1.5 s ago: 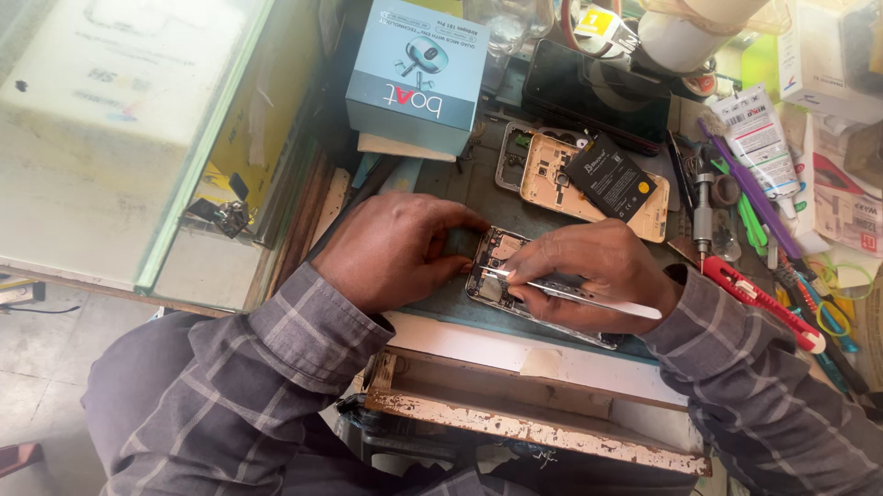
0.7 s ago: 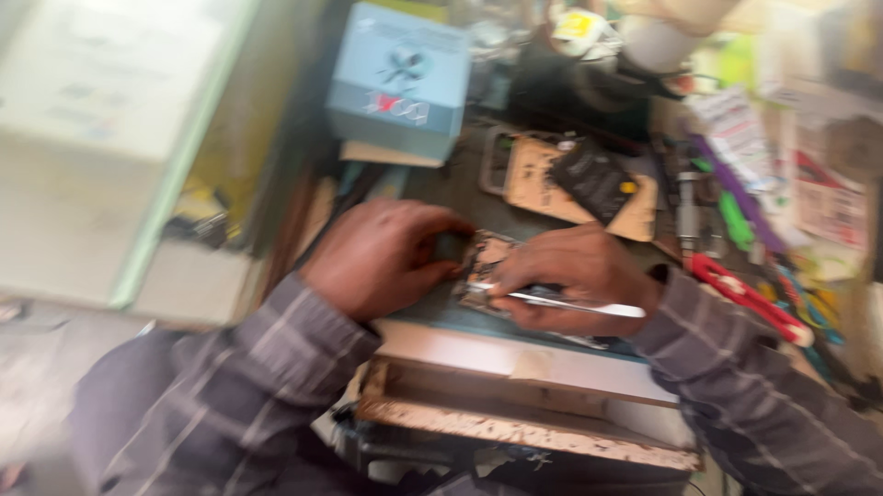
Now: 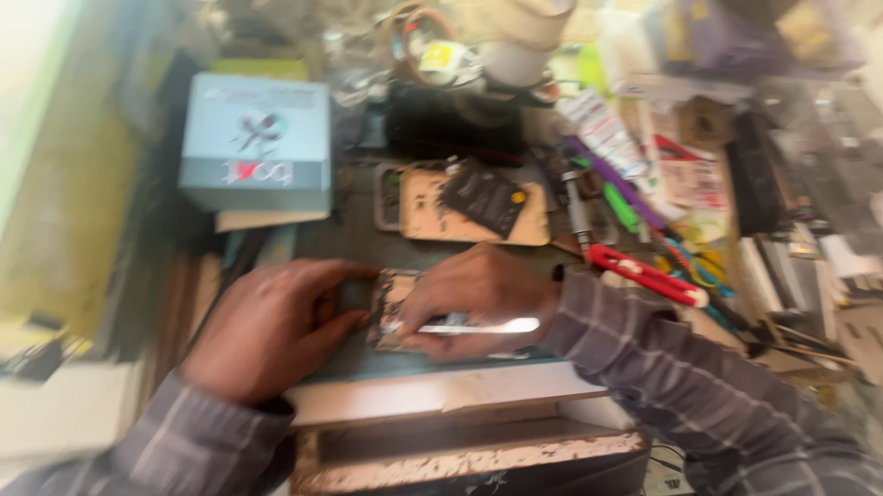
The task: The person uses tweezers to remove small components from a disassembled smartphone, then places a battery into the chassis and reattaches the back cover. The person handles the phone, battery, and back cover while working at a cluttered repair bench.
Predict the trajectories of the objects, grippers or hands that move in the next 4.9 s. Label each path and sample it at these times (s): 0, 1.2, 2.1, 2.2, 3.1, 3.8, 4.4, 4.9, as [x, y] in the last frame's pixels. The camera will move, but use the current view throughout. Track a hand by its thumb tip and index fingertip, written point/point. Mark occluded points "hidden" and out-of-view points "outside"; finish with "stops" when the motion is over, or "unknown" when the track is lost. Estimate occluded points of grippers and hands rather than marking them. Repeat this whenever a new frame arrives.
metal tweezers: [462, 328] [465, 319] [466, 317] [466, 320] [468, 317] [469, 313] [470, 313] [455, 280]
right hand: [418, 346]/[413, 333] [427, 340]/[414, 322] [423, 333]/[415, 317] [423, 335]/[415, 319] [425, 337]/[415, 319] [426, 334]/[417, 316] [425, 332]/[416, 314] [423, 312]/[411, 291]

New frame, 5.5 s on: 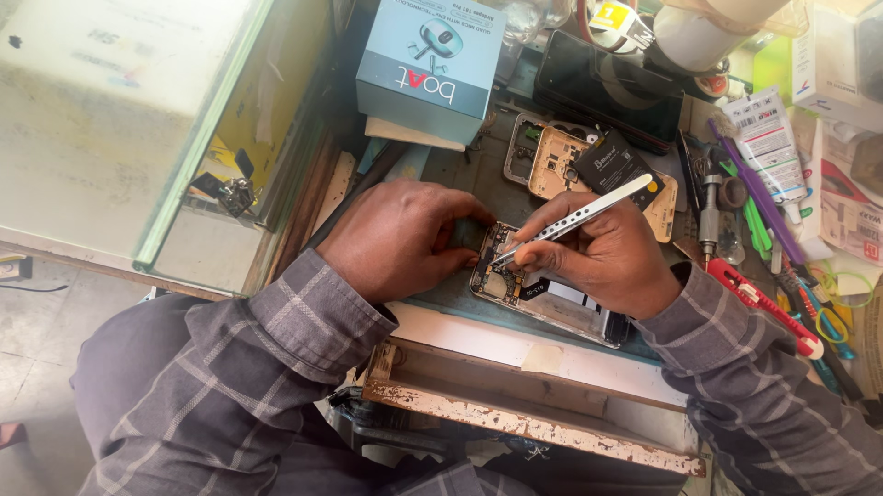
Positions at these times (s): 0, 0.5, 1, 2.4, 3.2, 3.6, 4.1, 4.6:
metal tweezers: [574, 219] [572, 220] [570, 220] [569, 223] [573, 234] [565, 250] [568, 252] [575, 255]
right hand: [528, 255]/[522, 241] [529, 256]/[521, 242] [526, 256]/[520, 242] [524, 261]/[520, 246] [525, 270]/[522, 254] [518, 283]/[513, 269] [523, 289]/[517, 278] [523, 287]/[528, 271]

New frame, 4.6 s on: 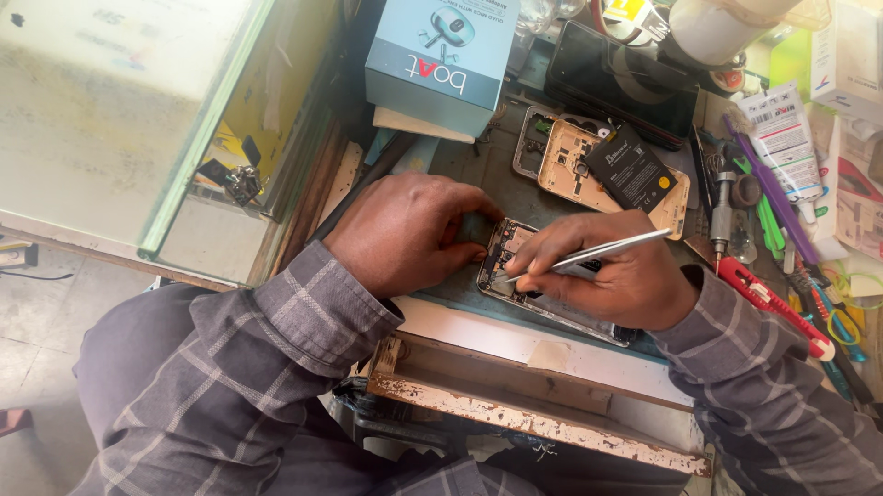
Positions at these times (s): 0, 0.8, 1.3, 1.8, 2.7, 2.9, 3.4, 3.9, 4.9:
metal tweezers: [586, 255] [604, 235] [600, 231] [604, 225] [613, 213] [608, 216] [608, 215] [605, 214] [613, 217]
right hand: [532, 287]/[537, 270] [546, 258]/[556, 236] [544, 248]/[557, 233] [545, 245]/[556, 227] [558, 229]/[568, 219] [550, 233]/[560, 223] [552, 228]/[562, 218] stops

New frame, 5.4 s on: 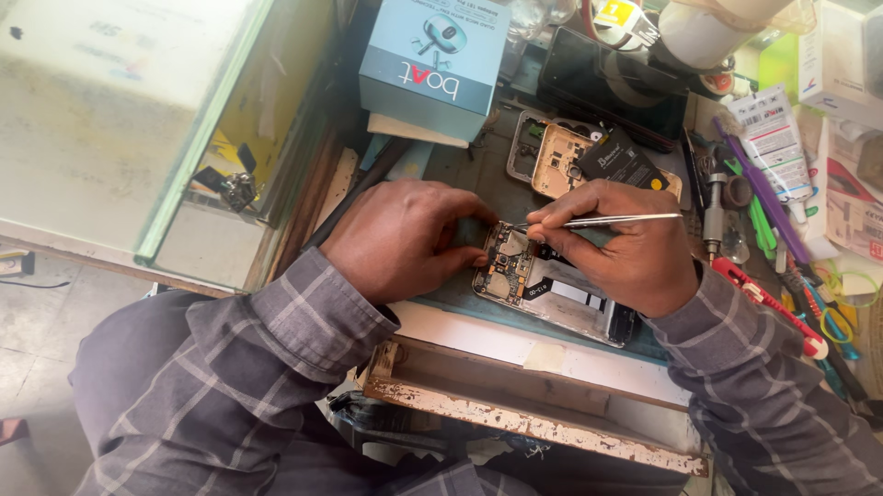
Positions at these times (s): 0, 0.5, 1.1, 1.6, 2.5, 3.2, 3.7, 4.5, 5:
metal tweezers: [596, 220] [596, 222] [599, 217] [597, 215] [605, 213] [615, 198] [616, 205] stops
right hand: [541, 234]/[553, 224] [541, 232]/[552, 222] [540, 232]/[543, 217] [540, 232]/[545, 216] [543, 229]/[552, 213] [567, 219]/[566, 195] [567, 229]/[567, 217] stops

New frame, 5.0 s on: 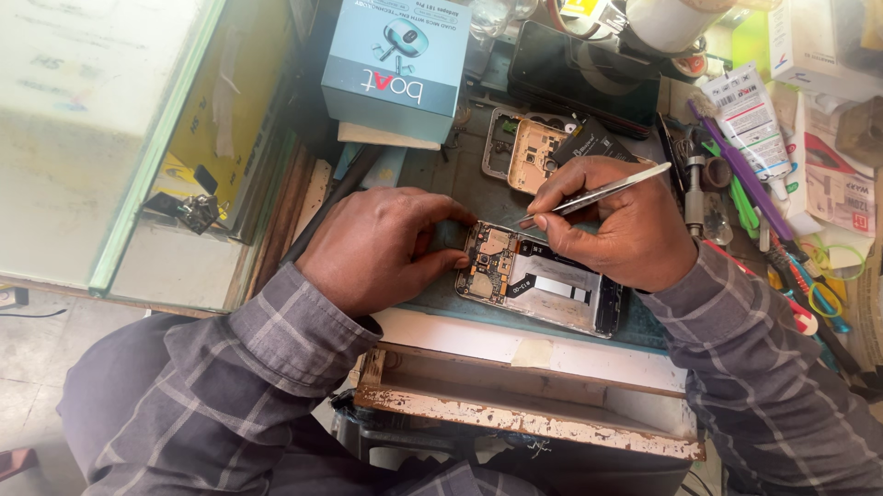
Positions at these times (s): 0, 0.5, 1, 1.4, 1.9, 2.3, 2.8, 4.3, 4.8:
metal tweezers: [593, 196] [595, 197] [595, 197] [596, 206] [600, 207] [565, 230] [599, 230] [579, 231] [567, 247]
left hand: [460, 261]/[466, 222] [459, 261]/[465, 222] [458, 261]/[464, 222] [458, 260]/[464, 221] [457, 260]/[464, 221] [459, 261]/[465, 222] [454, 259]/[472, 217] [447, 264]/[494, 215] [451, 268]/[492, 230]
right hand: [543, 223]/[544, 210] [546, 224]/[545, 213] [542, 226]/[543, 213] [539, 232]/[540, 218] [543, 236]/[549, 218] [553, 234]/[537, 230] [581, 246]/[560, 241] [558, 240]/[535, 227] [548, 253]/[520, 238]

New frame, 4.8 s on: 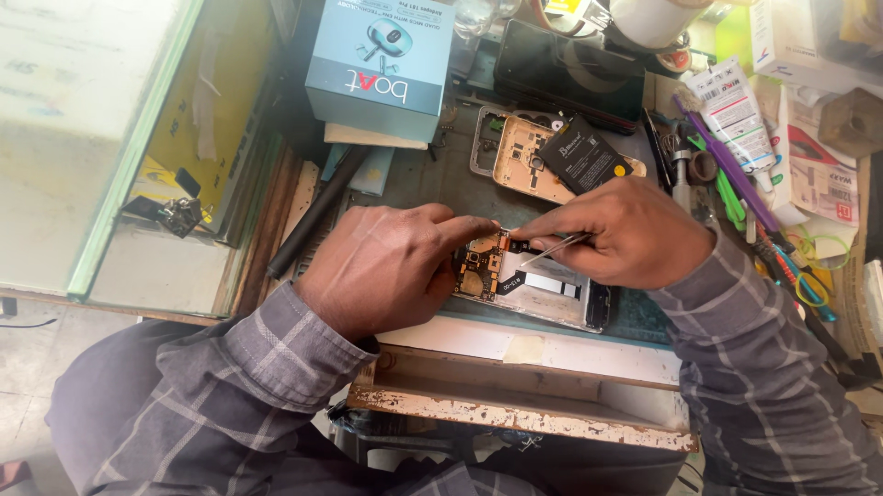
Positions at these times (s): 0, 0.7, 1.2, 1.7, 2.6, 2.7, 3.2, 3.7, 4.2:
metal tweezers: [566, 242] [688, 143] [670, 126] [680, 71] [649, 147] [653, 149] [665, 138] [696, 137] [706, 142]
black phone battery: [585, 157] [585, 157] [585, 157] [585, 157] [616, 157] [621, 159] [634, 152] [639, 134] [643, 138]
left hand: [449, 266]/[489, 226] [442, 262]/[485, 211] [454, 228]/[485, 201] [450, 205]/[476, 180] [478, 238]/[493, 225] [482, 245]/[498, 232] [479, 256]/[499, 237] [477, 248]/[492, 229] [465, 219]/[468, 206]
right hand: [546, 249]/[518, 234] [644, 125]/[639, 125] [637, 115]/[631, 118] [656, 72]/[649, 84] [613, 202]/[643, 133] [618, 203]/[645, 138] [630, 195]/[667, 130] [686, 171]/[678, 128] [701, 176]/[683, 139]

